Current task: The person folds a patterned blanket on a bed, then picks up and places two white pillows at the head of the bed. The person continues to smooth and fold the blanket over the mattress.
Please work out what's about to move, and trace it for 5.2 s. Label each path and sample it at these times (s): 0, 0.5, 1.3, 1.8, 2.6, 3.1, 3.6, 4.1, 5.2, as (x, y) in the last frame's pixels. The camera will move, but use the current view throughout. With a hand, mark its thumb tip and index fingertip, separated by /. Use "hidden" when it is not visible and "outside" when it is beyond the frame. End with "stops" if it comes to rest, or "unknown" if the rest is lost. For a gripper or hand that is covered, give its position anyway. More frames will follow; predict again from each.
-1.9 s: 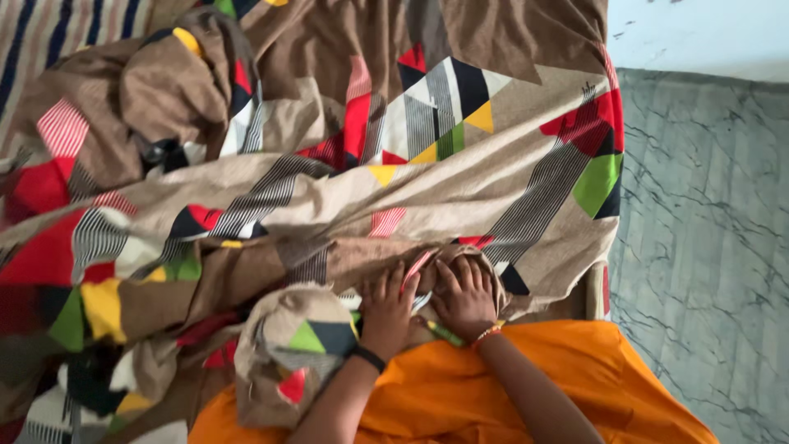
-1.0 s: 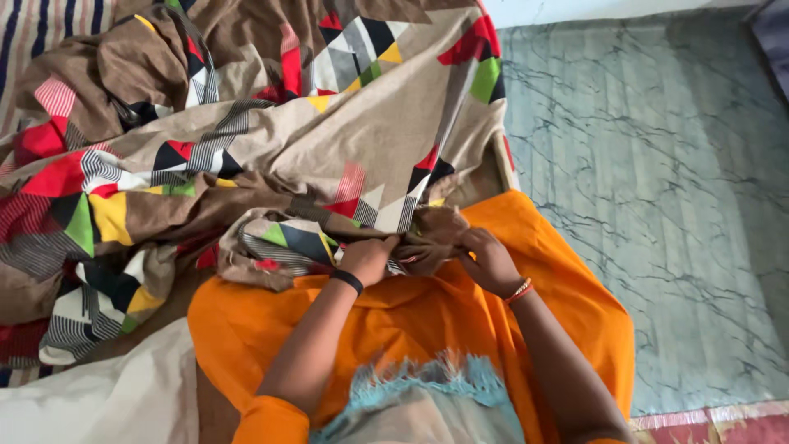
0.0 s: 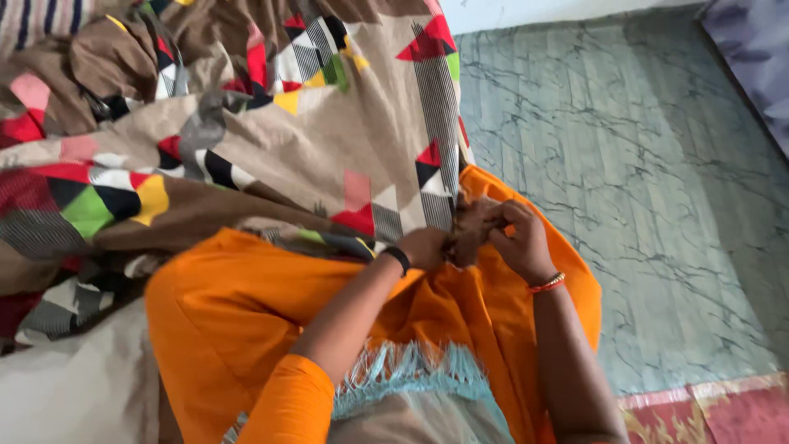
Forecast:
brown geometric-patterned blanket: (240, 136) (241, 130) (238, 131) (244, 128) (273, 130) (304, 136) (277, 171) (259, 204) (286, 217)
left hand: (446, 258)/(450, 250) (428, 270)/(436, 263) (422, 266)/(432, 260) (435, 289)/(440, 266) (369, 211)/(351, 191) (359, 219)/(348, 196) (371, 221)/(355, 200) (357, 242)/(340, 217) (430, 241)/(414, 211)
right hand: (495, 230)/(489, 219) (462, 201)/(463, 195) (482, 169)/(485, 154) (517, 184)/(516, 176) (379, 209)/(386, 179) (362, 202)/(368, 176) (383, 239)/(384, 208) (411, 252)/(422, 228) (428, 247)/(428, 231)

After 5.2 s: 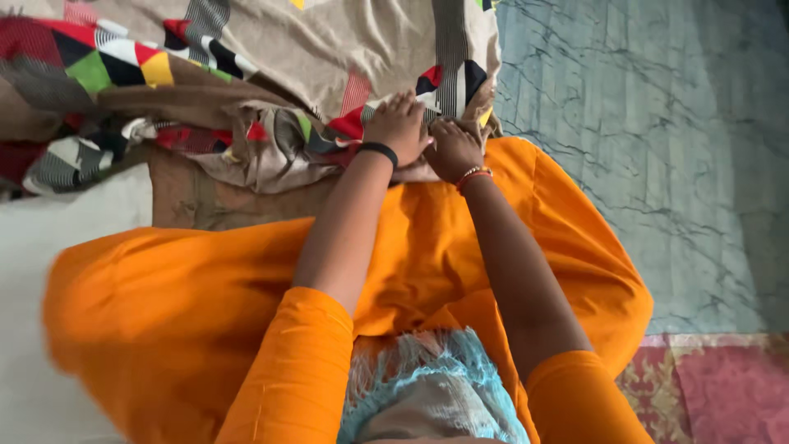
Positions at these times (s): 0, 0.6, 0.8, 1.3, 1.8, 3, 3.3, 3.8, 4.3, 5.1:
brown geometric-patterned blanket: (265, 68) (227, 32) (227, 26) (238, 21) (253, 26) outside outside (261, 13) outside (237, 5)
left hand: (427, 138)/(416, 100) (377, 188)/(383, 152) (385, 196)/(390, 159) (408, 209)/(416, 192) (435, 244)/(443, 211) (337, 113)/(323, 85) (356, 153)/(345, 125) (380, 184)/(389, 156) (369, 182)/(360, 182) (363, 128)/(351, 100)
right hand: (423, 147)/(427, 130) (423, 149)/(433, 124) (428, 152)/(434, 127) (509, 148)/(504, 142) (529, 165)/(533, 155) (343, 109)/(367, 82) (387, 156)/(412, 131) (421, 191)/(442, 158) (487, 166)/(489, 160) (376, 121)/(398, 94)

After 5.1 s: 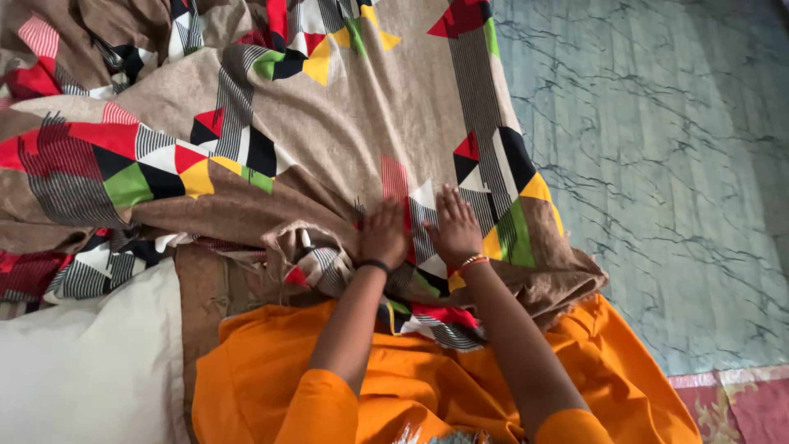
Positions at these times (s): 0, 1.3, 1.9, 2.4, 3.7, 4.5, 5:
brown geometric-patterned blanket: (284, 136) (322, 121) (354, 110) stops
left hand: (412, 229)/(397, 203) (499, 240)/(479, 198) (575, 202)/(558, 158) (524, 181)/(492, 159) (624, 307)/(581, 322) (627, 313)/(589, 330) (622, 309)/(588, 322)
right hand: (426, 223)/(444, 192) (524, 247)/(560, 211) (560, 233)/(598, 198) (561, 229)/(563, 191) (579, 258)/(554, 217) (607, 247)/(584, 207) (621, 259)/(591, 222)

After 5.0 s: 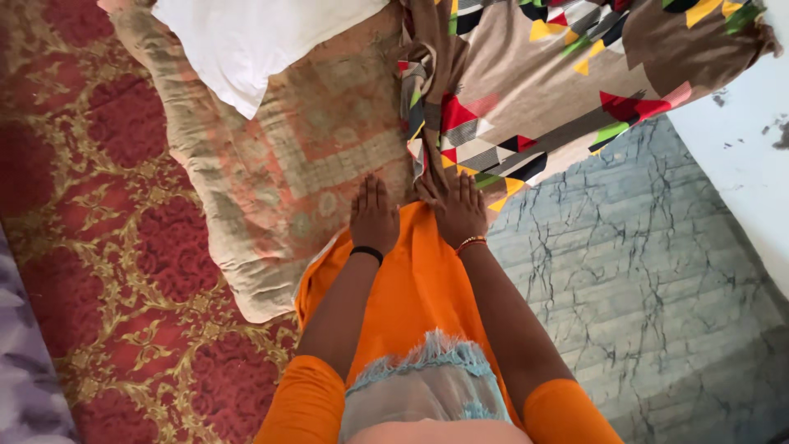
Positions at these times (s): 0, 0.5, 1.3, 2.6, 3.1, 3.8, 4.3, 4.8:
brown geometric-patterned blanket: (555, 74) (555, 74) (555, 74) (555, 74) (498, 25) (470, 67) (443, 73) (418, 82)
left hand: (397, 206)/(379, 177) (401, 216)/(387, 187) (403, 200)/(390, 170) (406, 184)/(396, 161) (399, 175)/(388, 160) (344, 181)/(335, 180) (341, 185)/(323, 183) (303, 191)/(298, 197)
right hand: (435, 202)/(456, 175) (427, 209)/(450, 180) (426, 193)/(449, 167) (419, 162)/(445, 136) (417, 153)/(418, 148) (407, 199)/(409, 180) (388, 222)/(394, 208) (377, 202)/(380, 196)

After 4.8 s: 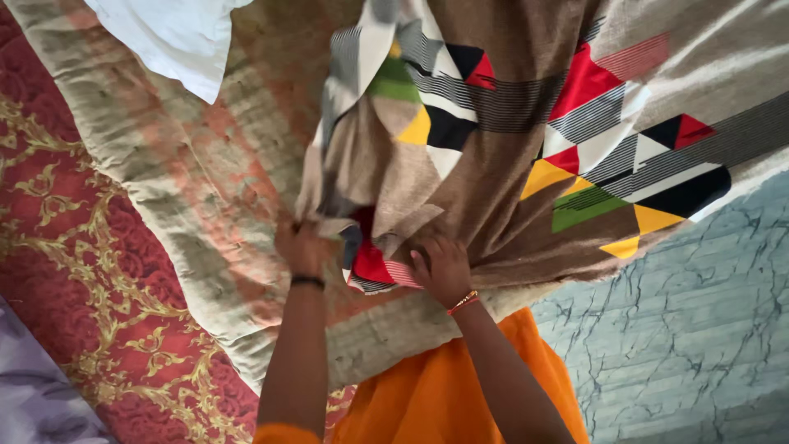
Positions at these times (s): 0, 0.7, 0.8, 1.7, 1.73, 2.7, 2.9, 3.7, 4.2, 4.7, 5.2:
brown geometric-patterned blanket: (542, 130) (537, 133) (538, 134) (567, 158) (573, 158) (638, 155) (628, 156) (600, 78) (564, 70) (611, 122) (651, 105)
left hand: (309, 219)/(302, 227) (353, 195)/(341, 180) (364, 200)/(354, 186) (410, 310)/(400, 280) (417, 315)/(407, 288) (404, 284)/(403, 274) (400, 283)/(399, 282) (347, 202)/(346, 187) (327, 256)/(325, 255) (386, 211)/(394, 190) (385, 204)/(391, 186)
right hand: (415, 255)/(419, 243) (409, 260)/(411, 245) (410, 262)/(411, 250) (467, 318)/(466, 298) (469, 319)/(466, 300) (469, 313)/(475, 289) (470, 308)/(470, 289) (409, 282)/(418, 249) (401, 298)/(406, 297) (406, 275)/(421, 266) (415, 275)/(426, 267)

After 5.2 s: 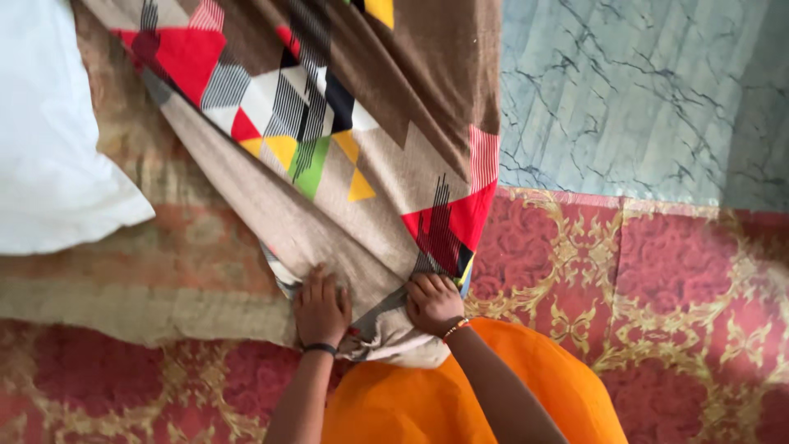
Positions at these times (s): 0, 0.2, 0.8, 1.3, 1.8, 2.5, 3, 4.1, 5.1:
brown geometric-patterned blanket: (351, 123) (337, 110) (333, 71) (306, 94) (321, 171) (341, 168) (302, 107) (308, 133) (262, 177)
left hand: (343, 289)/(331, 276) (351, 287)/(337, 272) (332, 273)/(324, 263) (301, 240)/(290, 235) (305, 228)/(296, 233) (253, 197)/(280, 172) (238, 212)/(236, 203) (269, 297)/(271, 297) (241, 322)/(235, 303)
right hand: (409, 297)/(407, 284) (412, 295)/(409, 281) (395, 279)/(396, 264) (379, 247)/(381, 235) (385, 234)/(389, 222) (420, 238)/(422, 232) (496, 252)/(493, 249) (510, 294)/(521, 292) (318, 300)/(322, 298)

